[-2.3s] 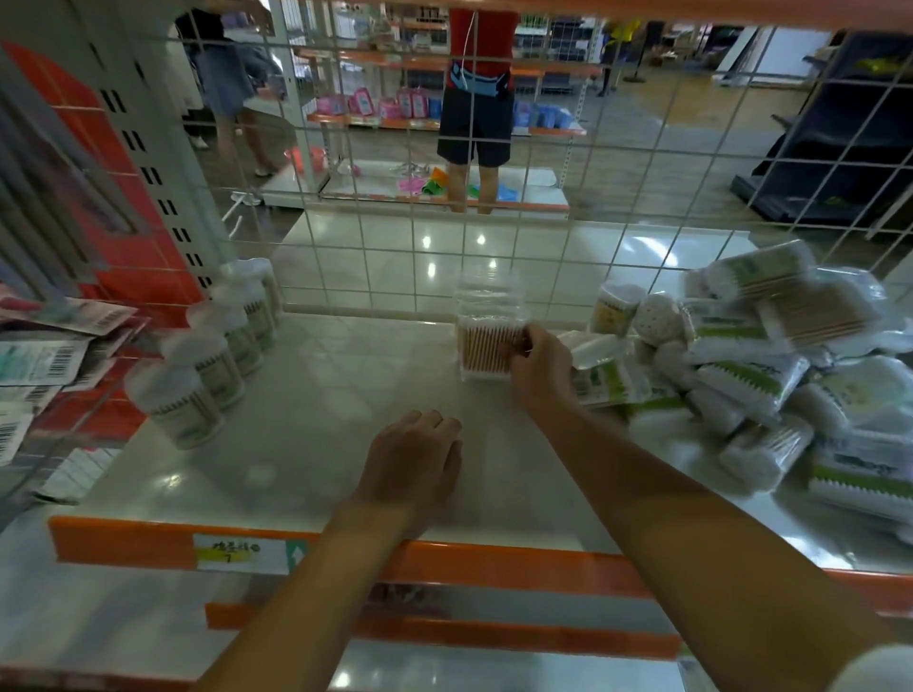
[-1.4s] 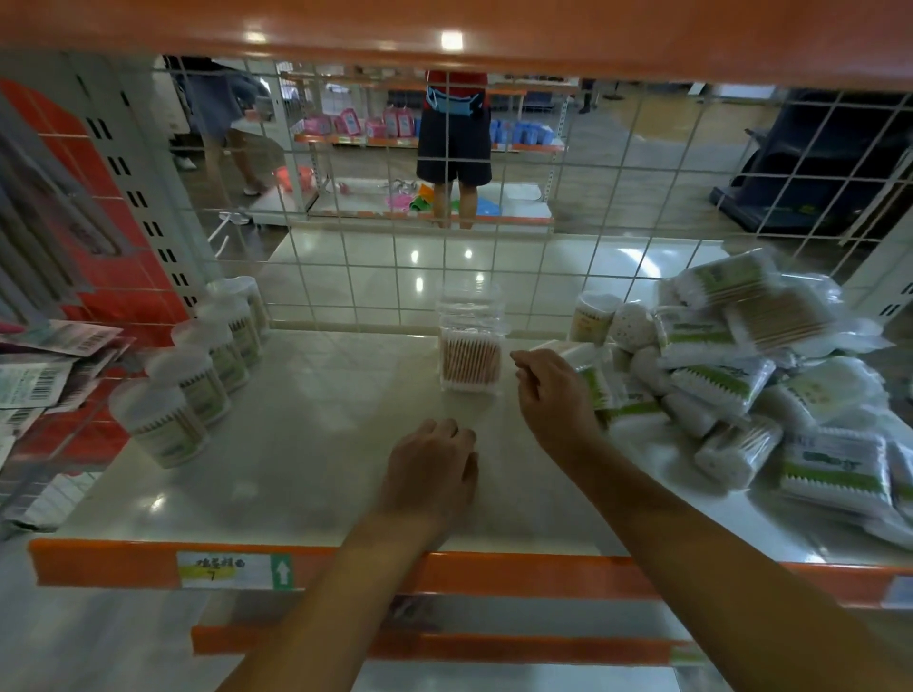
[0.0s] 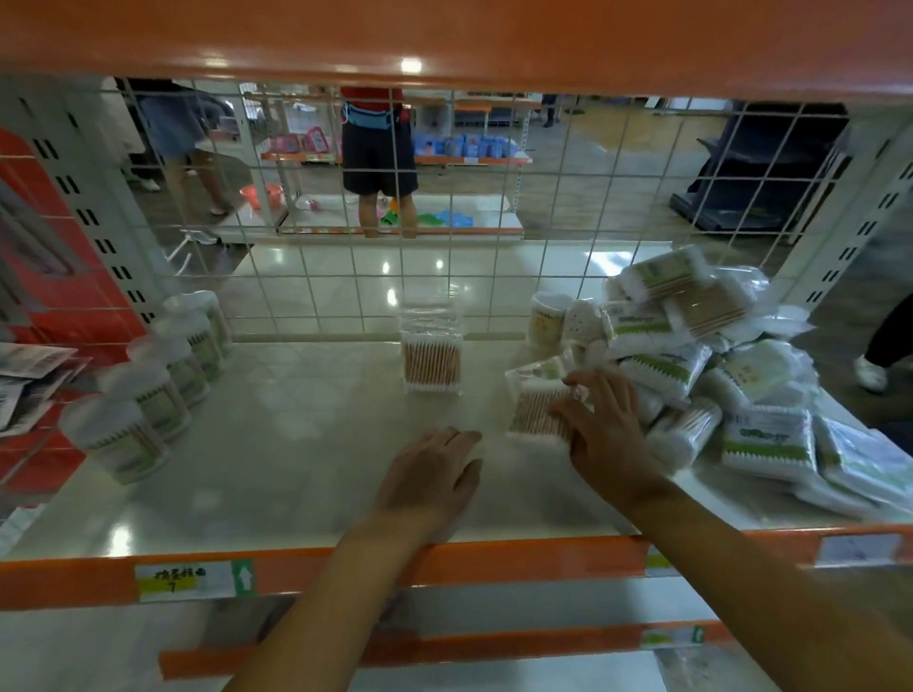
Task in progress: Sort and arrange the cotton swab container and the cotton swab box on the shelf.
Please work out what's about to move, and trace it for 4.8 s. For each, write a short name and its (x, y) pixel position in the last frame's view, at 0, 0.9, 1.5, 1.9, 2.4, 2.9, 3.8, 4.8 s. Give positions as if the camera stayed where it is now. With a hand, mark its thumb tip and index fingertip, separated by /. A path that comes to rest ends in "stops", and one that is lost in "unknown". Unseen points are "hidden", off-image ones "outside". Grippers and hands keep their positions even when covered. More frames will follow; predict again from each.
flat clear pack of cotton swabs: (545, 410) (476, 398) (431, 375) (428, 371) (429, 362) stops
flat clear pack of cotton swabs: (535, 377) (535, 377) (535, 377) (535, 377) (535, 377) (540, 383) (520, 399) (468, 400)
left hand: (481, 446)/(484, 415) (457, 417)/(459, 383) (412, 386)/(406, 367) (403, 382)/(399, 360) (389, 379)/(389, 373) (446, 414)/(452, 409) (467, 409)/(466, 393) (471, 435)/(453, 416)
right hand: (559, 411)/(555, 401) (555, 455)/(529, 420) (537, 486)/(505, 438) (540, 492)/(507, 449) (537, 455)/(522, 425) (527, 411)/(526, 415) (529, 414)/(537, 431) (498, 420)/(489, 406)

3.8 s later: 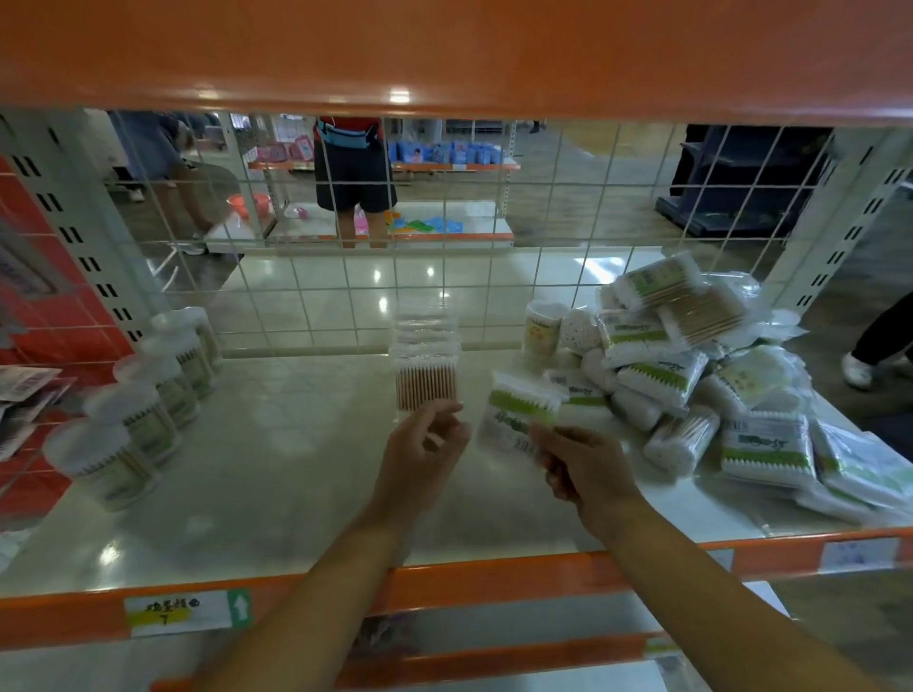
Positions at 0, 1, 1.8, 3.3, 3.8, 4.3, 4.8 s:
flat clear pack of cotton swabs: (521, 417) (470, 419) (470, 421) (426, 401) stops
left hand: (465, 424)/(465, 407) (472, 451)/(453, 433) (478, 461)/(459, 459) (397, 454)/(396, 428) (395, 452)/(398, 424) (430, 430)/(427, 402) (600, 444)/(593, 417)
right hand: (529, 427)/(537, 445) (498, 436)/(489, 423) (459, 441)/(479, 438) (454, 403)/(457, 375) (454, 418)/(452, 399) (486, 430)/(487, 400) (625, 427)/(620, 391)

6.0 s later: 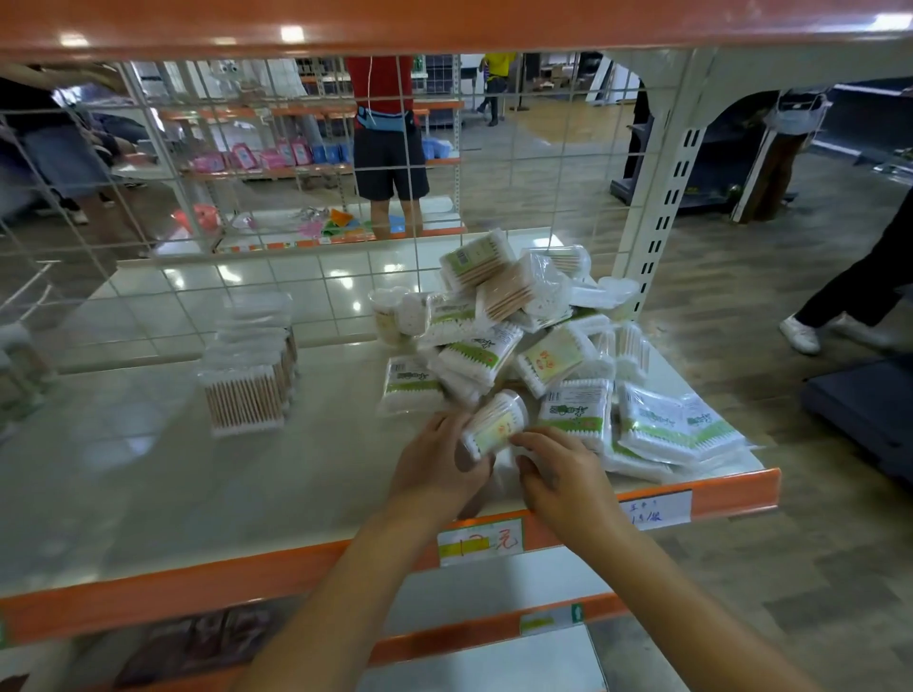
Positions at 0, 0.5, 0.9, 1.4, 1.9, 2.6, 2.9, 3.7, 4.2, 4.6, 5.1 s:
round cotton swab container: (494, 425) (481, 411) (467, 416) (356, 416) (160, 475) outside outside outside outside stops
left hand: (490, 445)/(475, 403) (491, 435)/(480, 421) (459, 452)/(459, 419) (303, 452)/(295, 415) (22, 493)/(52, 411) outside outside outside outside (69, 527)/(120, 484) (291, 516)/(328, 461)
right hand: (521, 459)/(509, 438) (490, 451)/(537, 373) (458, 433)/(488, 372) (312, 450)/(333, 372) (104, 504)/(119, 425) (11, 526)/(10, 479) outside/(10, 490) (19, 543)/(32, 497) (37, 545)/(68, 507) (169, 539)/(184, 507) (364, 495)/(359, 467)

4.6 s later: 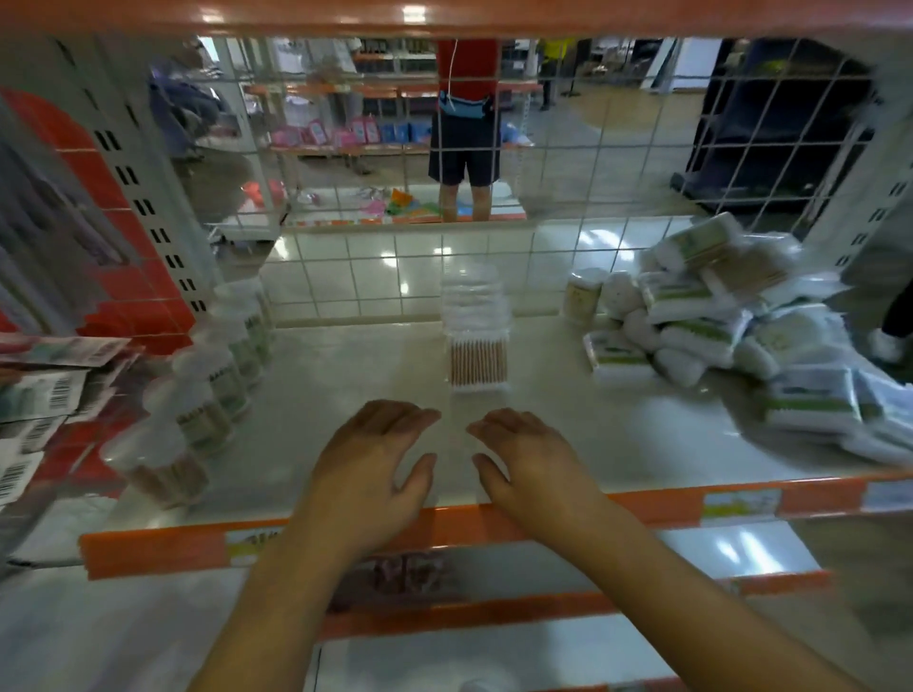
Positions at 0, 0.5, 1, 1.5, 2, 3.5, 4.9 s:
flat clear pack of cotton swabs: (745, 270) (745, 270) (745, 270) (726, 276) (755, 302) (483, 380) (457, 377)
left hand: (433, 456)/(432, 424) (628, 463)/(609, 420) (740, 338)/(735, 307) (735, 332)/(730, 308) (731, 326)/(704, 287) (484, 361)/(480, 346) (586, 356)/(577, 334)
right hand: (478, 476)/(473, 451) (652, 453)/(634, 428) (812, 289)/(810, 255) (765, 257)/(798, 229) (798, 299)/(832, 256) (614, 433)/(599, 404) (640, 431)/(627, 403)

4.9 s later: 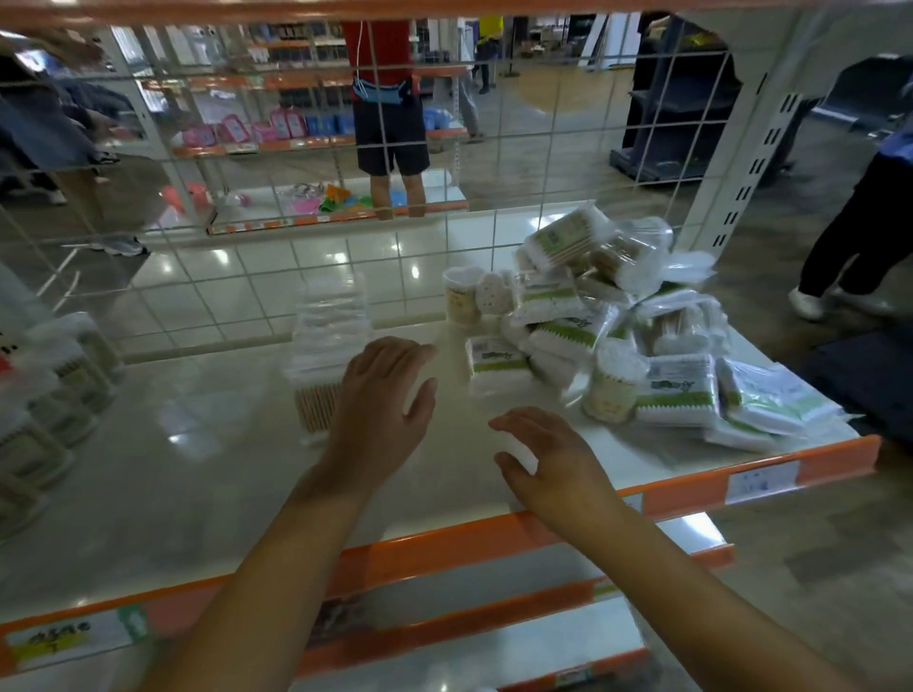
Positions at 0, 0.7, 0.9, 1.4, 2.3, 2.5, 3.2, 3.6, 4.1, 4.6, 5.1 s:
round cotton swab container: (616, 381) (616, 381) (618, 377) (614, 386) (641, 384) (642, 381) (610, 397) (585, 411) (470, 413) (206, 392) (114, 345)
left hand: (430, 376)/(427, 351) (580, 413)/(580, 398) (589, 425)/(586, 414) (579, 426)/(574, 410) (672, 418)/(617, 369) (659, 412)/(608, 360) (613, 382)/(563, 328) (592, 390)/(570, 360) (487, 411)/(465, 362) (222, 382)/(184, 321) (131, 330)/(96, 300)
right hand: (497, 450)/(486, 419) (651, 383)/(656, 345) (614, 386)/(621, 344) (606, 385)/(606, 349) (641, 370)/(651, 318) (645, 372)/(689, 286) (631, 435)/(615, 388) (583, 460)/(588, 420) (481, 472)/(488, 403) (310, 473)/(302, 420) (206, 491)/(199, 444)

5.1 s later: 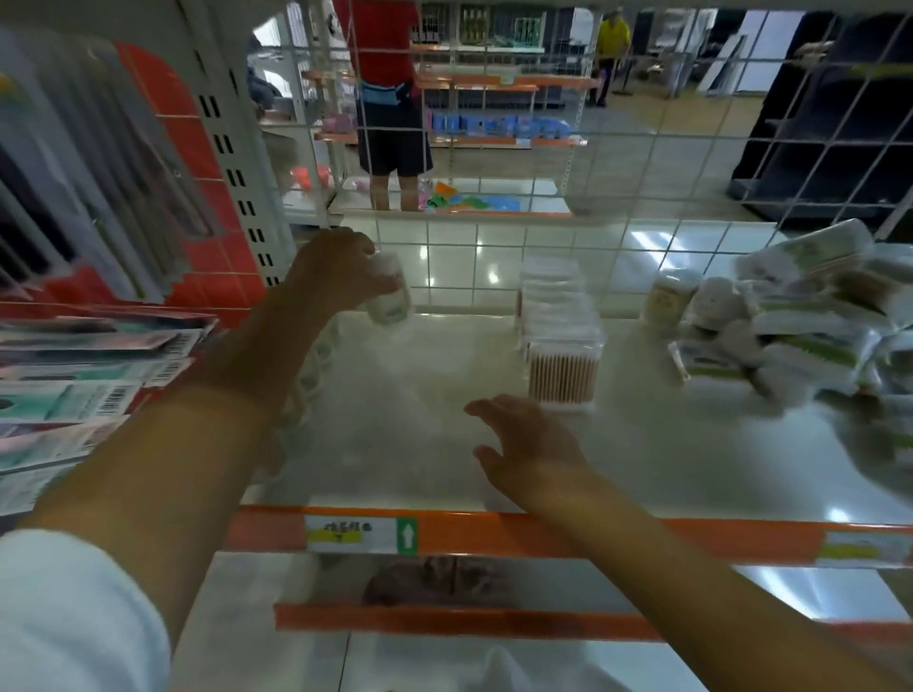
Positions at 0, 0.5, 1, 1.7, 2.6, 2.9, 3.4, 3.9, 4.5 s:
round cotton swab container: (385, 288) (365, 288) (363, 291) (372, 292) stops
flat clear pack of cotton swabs: (787, 310) (787, 310) (787, 310) (787, 310) (787, 310) (787, 310) (791, 312) (788, 311) (739, 337)
left hand: (404, 276)/(370, 247) (385, 277)/(356, 270) (367, 284)/(363, 254) (396, 285)/(392, 257) (716, 391)/(701, 348) (758, 360)/(742, 335) (785, 295)/(767, 298) (797, 315)/(770, 304) (741, 355)/(730, 348)
right hand: (470, 432)/(457, 389) (470, 439)/(458, 399) (470, 433)/(458, 395) (464, 404)/(462, 366) (715, 396)/(699, 355) (820, 387)/(799, 358) (849, 353)/(832, 353) (857, 356)/(827, 364) (805, 404)/(785, 392)

